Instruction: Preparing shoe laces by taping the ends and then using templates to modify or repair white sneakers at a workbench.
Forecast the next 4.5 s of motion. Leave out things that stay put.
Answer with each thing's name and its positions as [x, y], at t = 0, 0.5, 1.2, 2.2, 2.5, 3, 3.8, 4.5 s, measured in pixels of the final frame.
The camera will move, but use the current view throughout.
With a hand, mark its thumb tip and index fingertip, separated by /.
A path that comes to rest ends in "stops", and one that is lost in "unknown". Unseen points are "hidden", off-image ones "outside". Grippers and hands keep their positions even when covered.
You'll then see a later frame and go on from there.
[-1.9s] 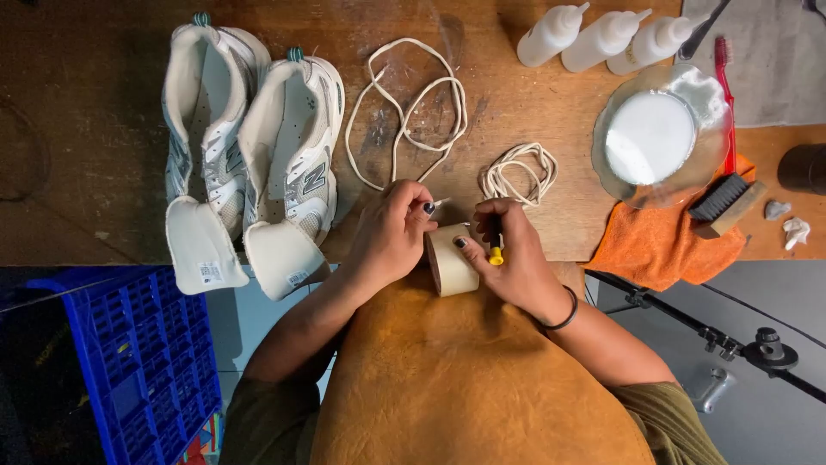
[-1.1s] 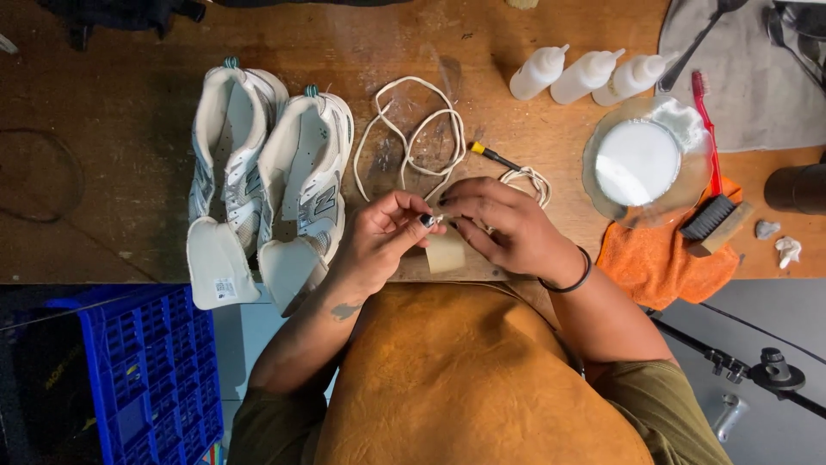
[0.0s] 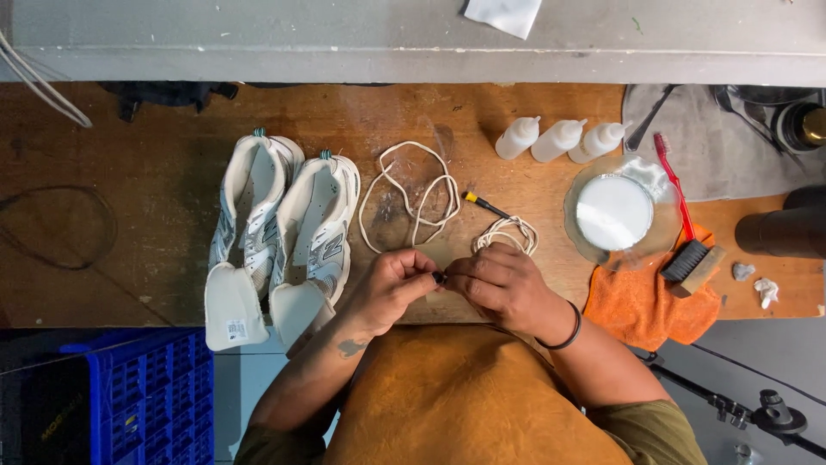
white shoelace: [409, 198] [411, 201] [411, 197] [409, 203] [408, 206] [406, 228] [401, 271] [407, 232]
left hand: [444, 276]/[441, 272] [439, 296]/[444, 275] [441, 281]/[444, 274] [442, 293]/[443, 285] [441, 300]/[440, 295] [435, 336]/[439, 336] [438, 387]/[444, 390] [437, 335]/[439, 327]
right hand: [447, 284]/[453, 289] [454, 278]/[458, 281] [457, 278]/[456, 276] [453, 296]/[456, 296] [453, 300]/[455, 298] [453, 349]/[451, 339] [447, 396]/[452, 392] [450, 344]/[453, 343]

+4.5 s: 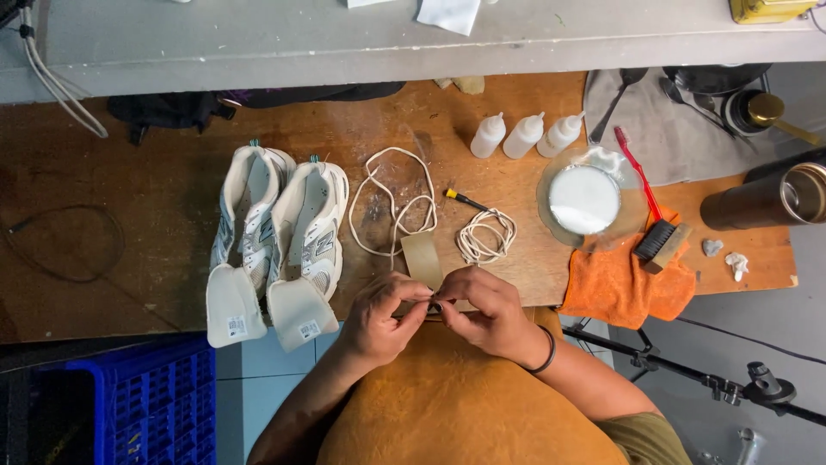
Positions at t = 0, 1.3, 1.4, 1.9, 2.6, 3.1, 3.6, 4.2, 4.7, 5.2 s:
white shoelace: [394, 204] [395, 191] [396, 189] [394, 186] [394, 184] [388, 184] [380, 182] [385, 181] [397, 180] [402, 179]
left hand: [427, 301]/[428, 290] [425, 289]/[424, 267] [428, 288]/[425, 264] [423, 285]/[422, 268] [422, 252]/[424, 249] [418, 260]/[420, 252] [408, 251]/[411, 241] [408, 246]/[410, 240] [412, 252]/[416, 255] [423, 250]/[425, 251]
right hand: [438, 301]/[441, 302] [440, 285]/[435, 281] [441, 282]/[433, 277] [436, 276]/[427, 270] [440, 253]/[434, 253] [432, 252]/[425, 250] [419, 239]/[415, 238] [419, 240]/[416, 238] [429, 241]/[423, 238] [436, 243]/[430, 237]

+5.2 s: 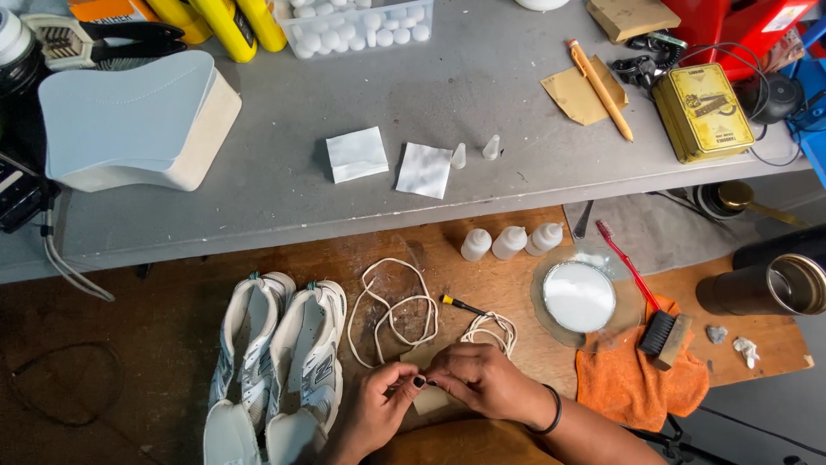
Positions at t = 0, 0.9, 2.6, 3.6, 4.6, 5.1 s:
roll of clear tape: [427, 382] [427, 382] [427, 382] [427, 382] [427, 382] [427, 360]
left hand: [420, 380]/[423, 376] [421, 386]/[417, 384] [355, 370]/[377, 328] [307, 380]/[285, 310] [368, 318]/[371, 303] [405, 365]/[406, 348]
right hand: [431, 382]/[425, 375] [432, 383]/[428, 386] [401, 405]/[382, 387] [395, 440]/[374, 354] [483, 334]/[479, 326] [495, 364]/[488, 357]

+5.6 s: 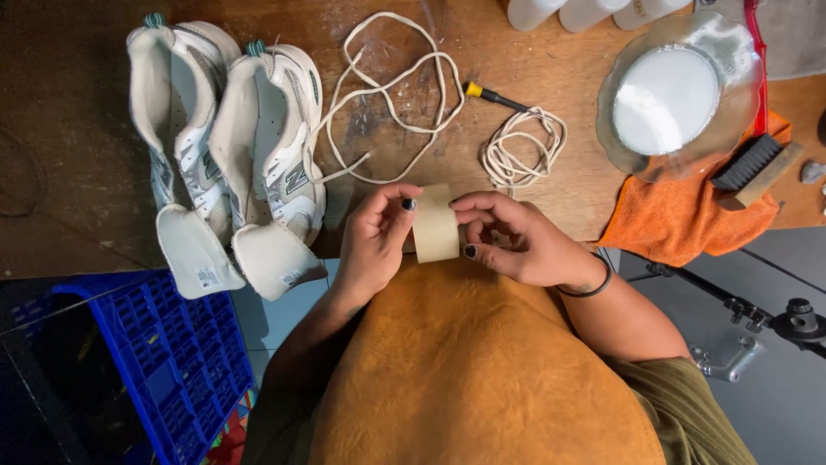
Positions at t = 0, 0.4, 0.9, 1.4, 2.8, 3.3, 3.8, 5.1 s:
roll of clear tape: [435, 223] [454, 193] [447, 196] [445, 197] [455, 223] [456, 219] [449, 230] [452, 236]
white shoelace: [523, 147] [523, 147] [523, 147] [523, 147] [523, 147] [521, 145] [529, 170] [515, 170]
left hand: [409, 206]/[416, 190] [443, 231]/[438, 171] [437, 237]/[424, 151] [429, 203]/[429, 168] [440, 244]/[458, 213] [441, 232]/[452, 227] [442, 226]/[450, 225] [449, 234]/[455, 235]
right hand: [466, 249]/[451, 206] [475, 214]/[476, 177] [483, 221]/[478, 172] [485, 234]/[470, 198] [533, 194]/[521, 186] [514, 196]/[505, 193] [522, 206]/[528, 195] [469, 212]/[465, 210]

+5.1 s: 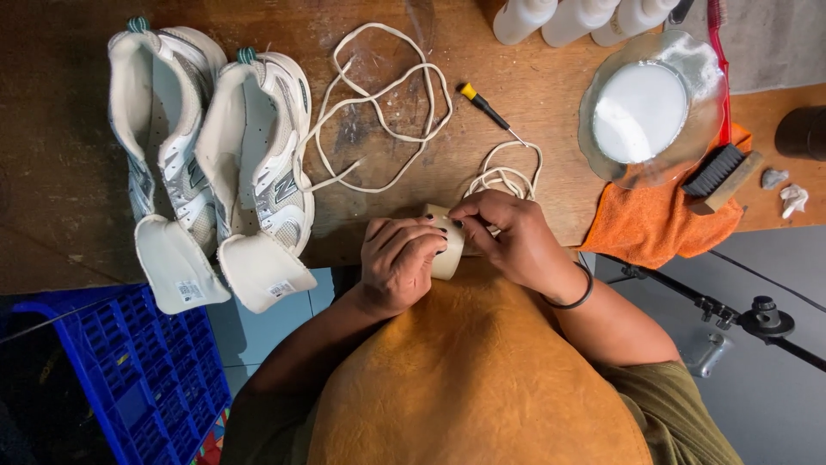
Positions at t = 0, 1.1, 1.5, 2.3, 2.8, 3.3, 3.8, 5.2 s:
roll of clear tape: [444, 243] [445, 251] [445, 251] [446, 255] [447, 256] [447, 255] [446, 255] [447, 275]
white shoelace: [505, 177] [504, 177] [504, 179] [503, 180] [504, 180] [504, 181] [505, 180] [489, 192]
left hand: [442, 240]/[448, 242] [439, 227]/[445, 227] [436, 230]/[444, 228] [434, 229]/[440, 211] [441, 239]/[447, 236] [444, 237]/[440, 239] [433, 233]/[432, 236] [453, 250]/[440, 250]
right hand: [460, 219]/[457, 216] [464, 224]/[458, 219] [461, 230]/[454, 227] [458, 236]/[454, 231] [457, 234]/[455, 232] [455, 233]/[453, 232] [462, 240]/[450, 224] [467, 243]/[468, 244]

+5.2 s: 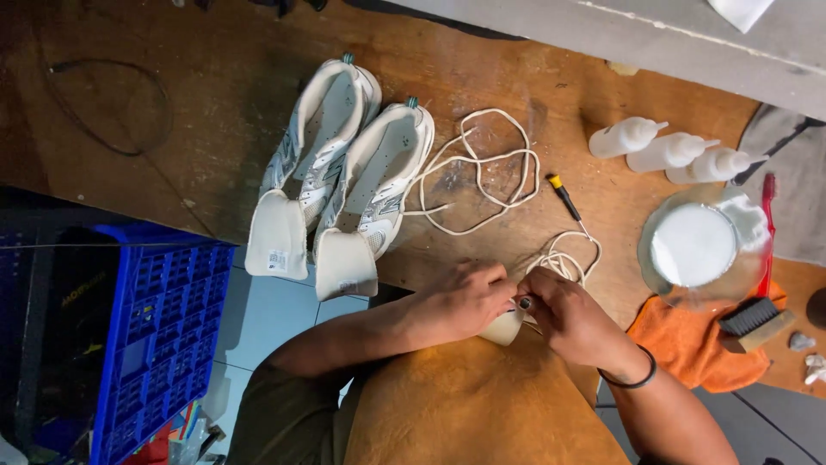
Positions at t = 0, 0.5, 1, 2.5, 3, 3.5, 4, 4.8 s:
roll of clear tape: [502, 322] [501, 319] [504, 310] [509, 302] [509, 303] [508, 304] [509, 306] [501, 307]
small yellow and black screwdriver: [565, 199] [565, 199] [565, 199] [565, 199] [567, 198] [586, 232] [533, 335] [513, 329]
white shoelace: [560, 262] [561, 260] [573, 261] [577, 260] [554, 279] [559, 274] [568, 271] [562, 274]
left hand: [514, 301]/[503, 297] [502, 293]/[501, 293] [512, 294]/[507, 288] [512, 295]/[517, 283] [511, 289]/[511, 289] [503, 279]/[508, 281] [510, 276]/[508, 281] [491, 282]/[502, 283]
right hand: [524, 301]/[524, 303] [515, 300]/[517, 293] [530, 292]/[524, 287] [525, 291]/[527, 292] [558, 238]/[557, 230] [580, 239]/[590, 225] [531, 334]/[538, 332] [529, 353]/[517, 323]

